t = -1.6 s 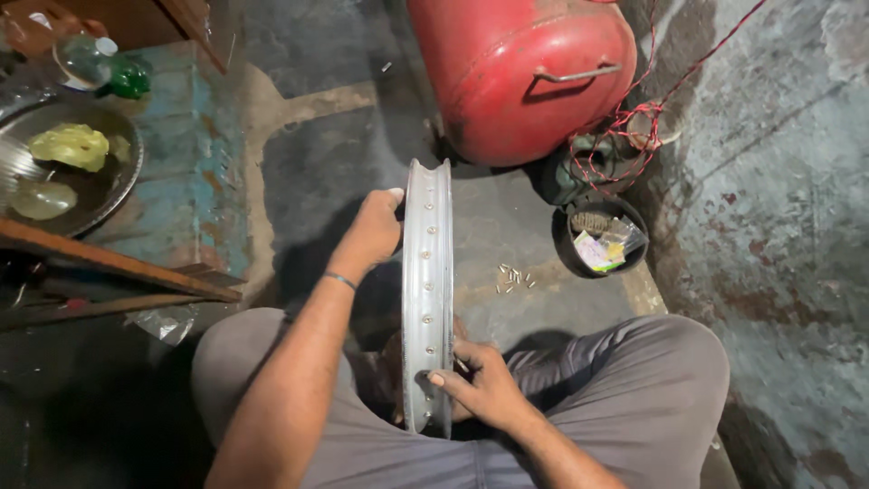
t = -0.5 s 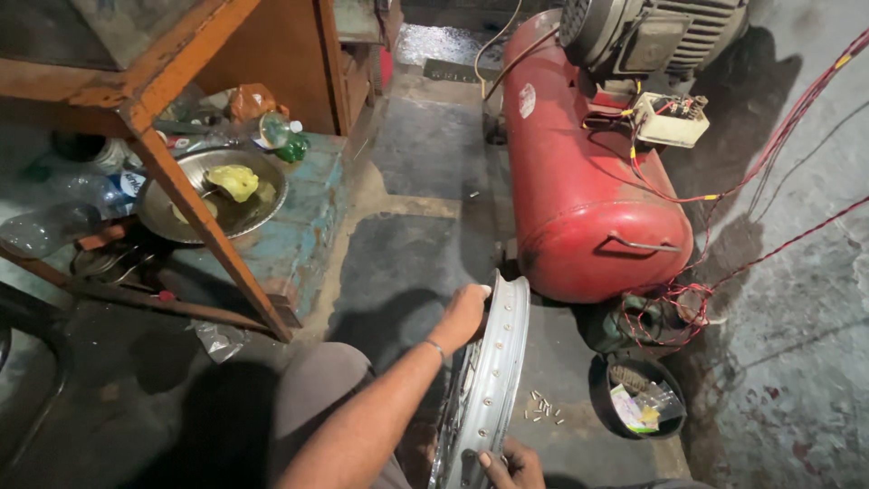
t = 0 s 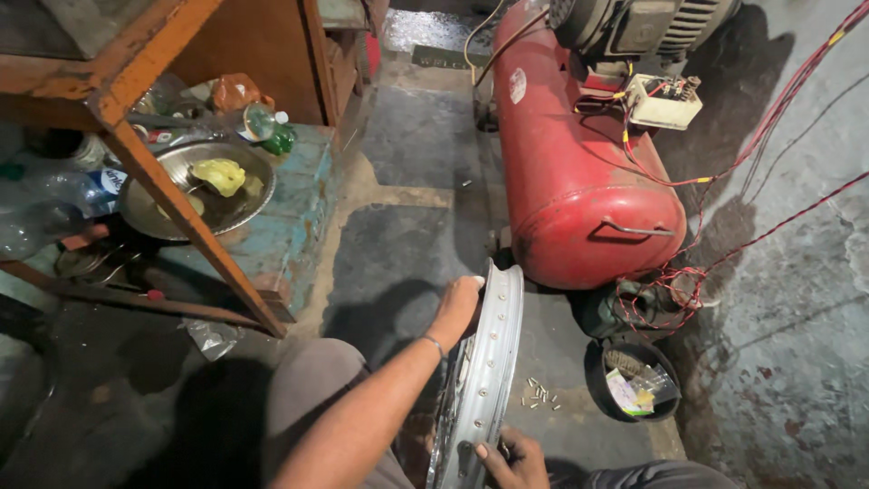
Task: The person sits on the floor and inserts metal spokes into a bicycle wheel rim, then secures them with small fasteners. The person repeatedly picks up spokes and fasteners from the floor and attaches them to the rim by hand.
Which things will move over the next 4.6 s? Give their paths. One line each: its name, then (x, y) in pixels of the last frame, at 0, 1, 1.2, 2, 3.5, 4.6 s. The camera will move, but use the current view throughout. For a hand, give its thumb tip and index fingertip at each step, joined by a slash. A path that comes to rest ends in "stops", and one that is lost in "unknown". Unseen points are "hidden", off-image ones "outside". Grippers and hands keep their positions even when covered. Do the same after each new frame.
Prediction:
left hand: (484, 283)/(487, 285) (487, 293)/(493, 290) (480, 277)/(486, 290) (501, 297)/(491, 294) stops

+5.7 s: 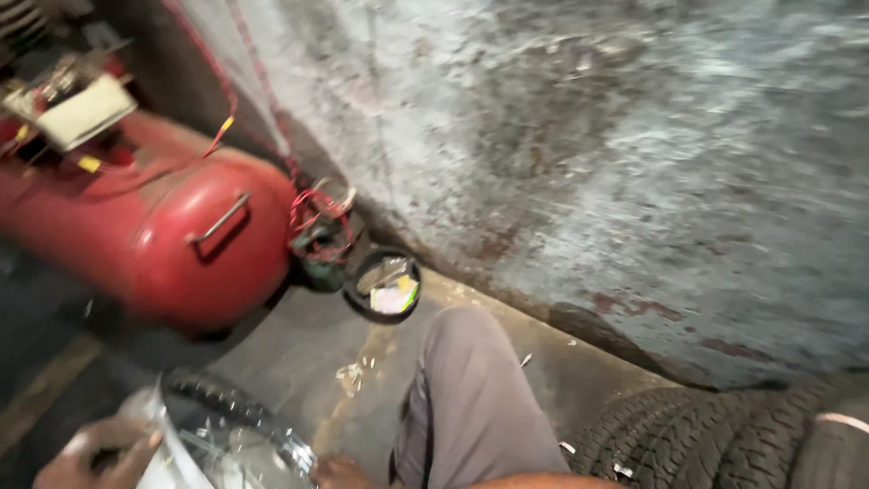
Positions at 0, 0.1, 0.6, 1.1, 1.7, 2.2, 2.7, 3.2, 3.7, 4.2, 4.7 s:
silver spoked wheel rim: (217, 441) (217, 458) outside outside stops
left hand: (158, 438)/(142, 436) (160, 441)/(143, 435) (180, 422)/(167, 420) (177, 420)/(167, 417) (179, 420)/(168, 424) (182, 421)/(174, 419) (179, 420)/(174, 411) (179, 418)/(170, 414) (181, 417)/(173, 415) stops

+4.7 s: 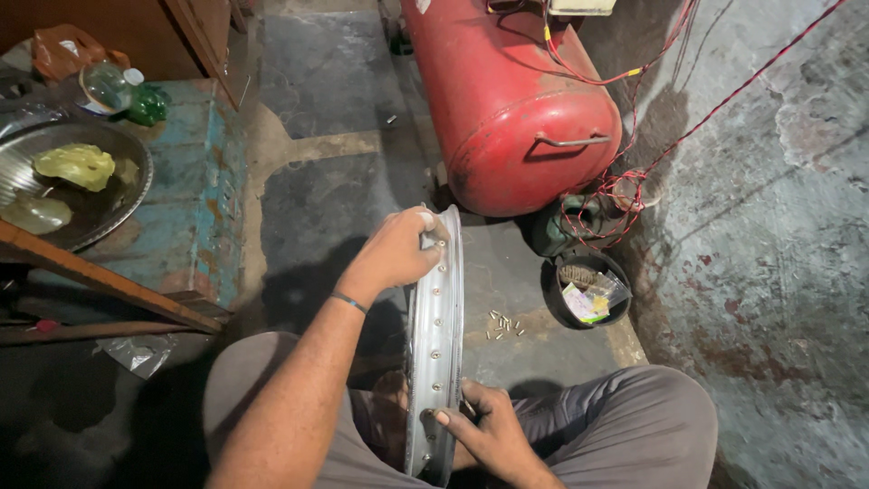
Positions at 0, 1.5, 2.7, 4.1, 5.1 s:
silver spoked wheel rim: (434, 344) (431, 336) (441, 318) (441, 315) (443, 310)
left hand: (440, 247)/(442, 238) (507, 325)/(515, 292) (453, 257)/(452, 264) (454, 256)/(454, 261) (453, 259)/(455, 269)
right hand: (439, 414)/(437, 403) (540, 298)/(511, 308) (493, 271)/(496, 275) (487, 282)/(483, 287) (484, 244)/(483, 255)

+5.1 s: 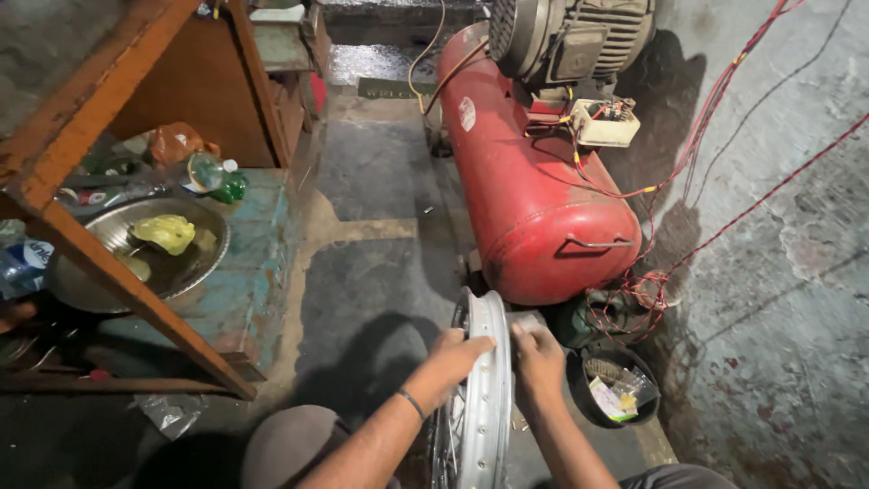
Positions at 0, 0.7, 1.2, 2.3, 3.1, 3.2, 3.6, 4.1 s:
silver spoked wheel rim: (477, 391) (475, 394) (468, 397) (460, 407) stops
left hand: (489, 341)/(489, 351) (471, 323)/(477, 337) (471, 341)/(468, 332) (466, 317)/(460, 319) (458, 324)/(458, 328) stops
right hand: (516, 329)/(515, 340) (561, 348)/(561, 347) (495, 459)/(482, 466) (474, 487)/outside outside outside outside outside

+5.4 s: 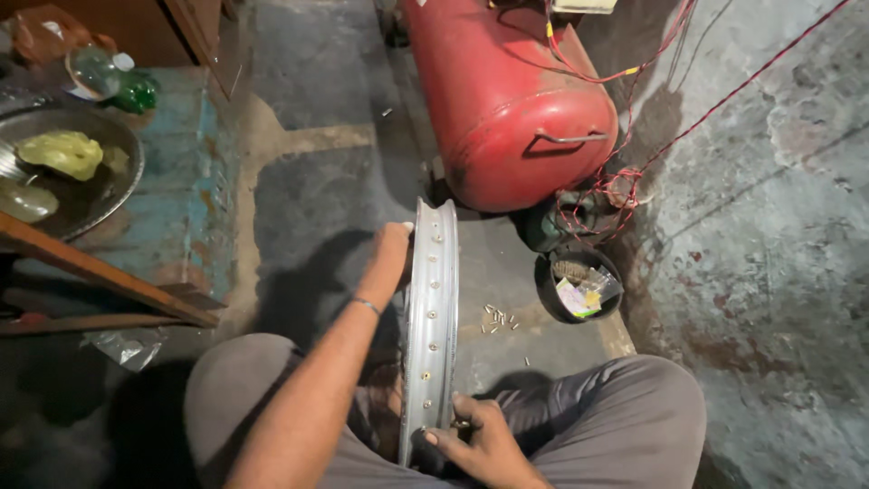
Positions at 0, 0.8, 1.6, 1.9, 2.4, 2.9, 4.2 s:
left hand: (413, 232)/(412, 236) (432, 243)/(429, 236) (432, 247)/(429, 241) (429, 243)/(428, 239) (427, 243)/(428, 240) (427, 248)/(425, 245) (424, 242)/(430, 244)
right hand: (431, 435)/(433, 418) (432, 245)/(447, 234) (442, 245)/(445, 229) stops

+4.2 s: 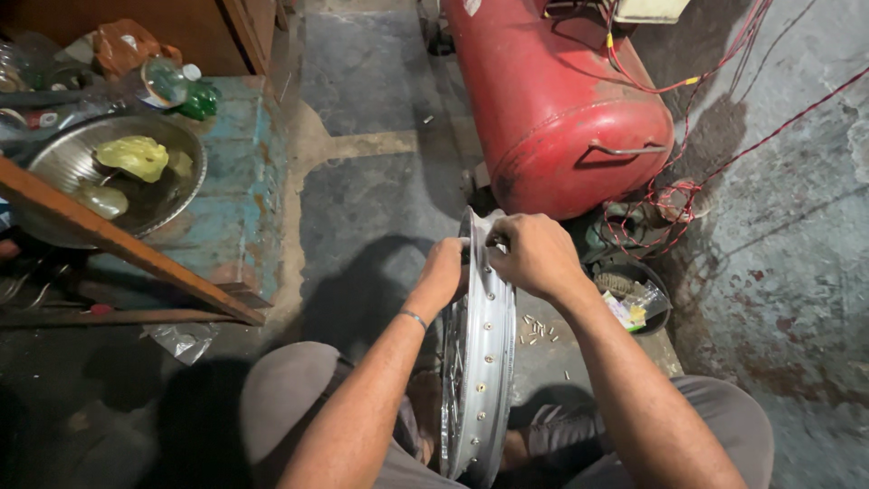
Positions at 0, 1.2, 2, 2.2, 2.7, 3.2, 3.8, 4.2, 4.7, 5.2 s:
silver spoked wheel rim: (479, 348) (462, 334) (475, 345) (479, 345) stops
left hand: (470, 251)/(475, 253) (439, 236)/(441, 244) (482, 262)/(477, 287) (489, 265)/(494, 287) (497, 272)/(484, 292) (495, 279)/(498, 298) (495, 278)/(492, 298) (496, 274)/(501, 292) stops
right hand: (493, 254)/(494, 241) (523, 294)/(529, 297) (532, 260)/(524, 269) (534, 256)/(525, 269) (532, 260)/(526, 271) (535, 297)/(536, 313) (522, 261)/(521, 265) (529, 261)/(529, 269) (526, 321)/(524, 325) (520, 318)/(518, 311)

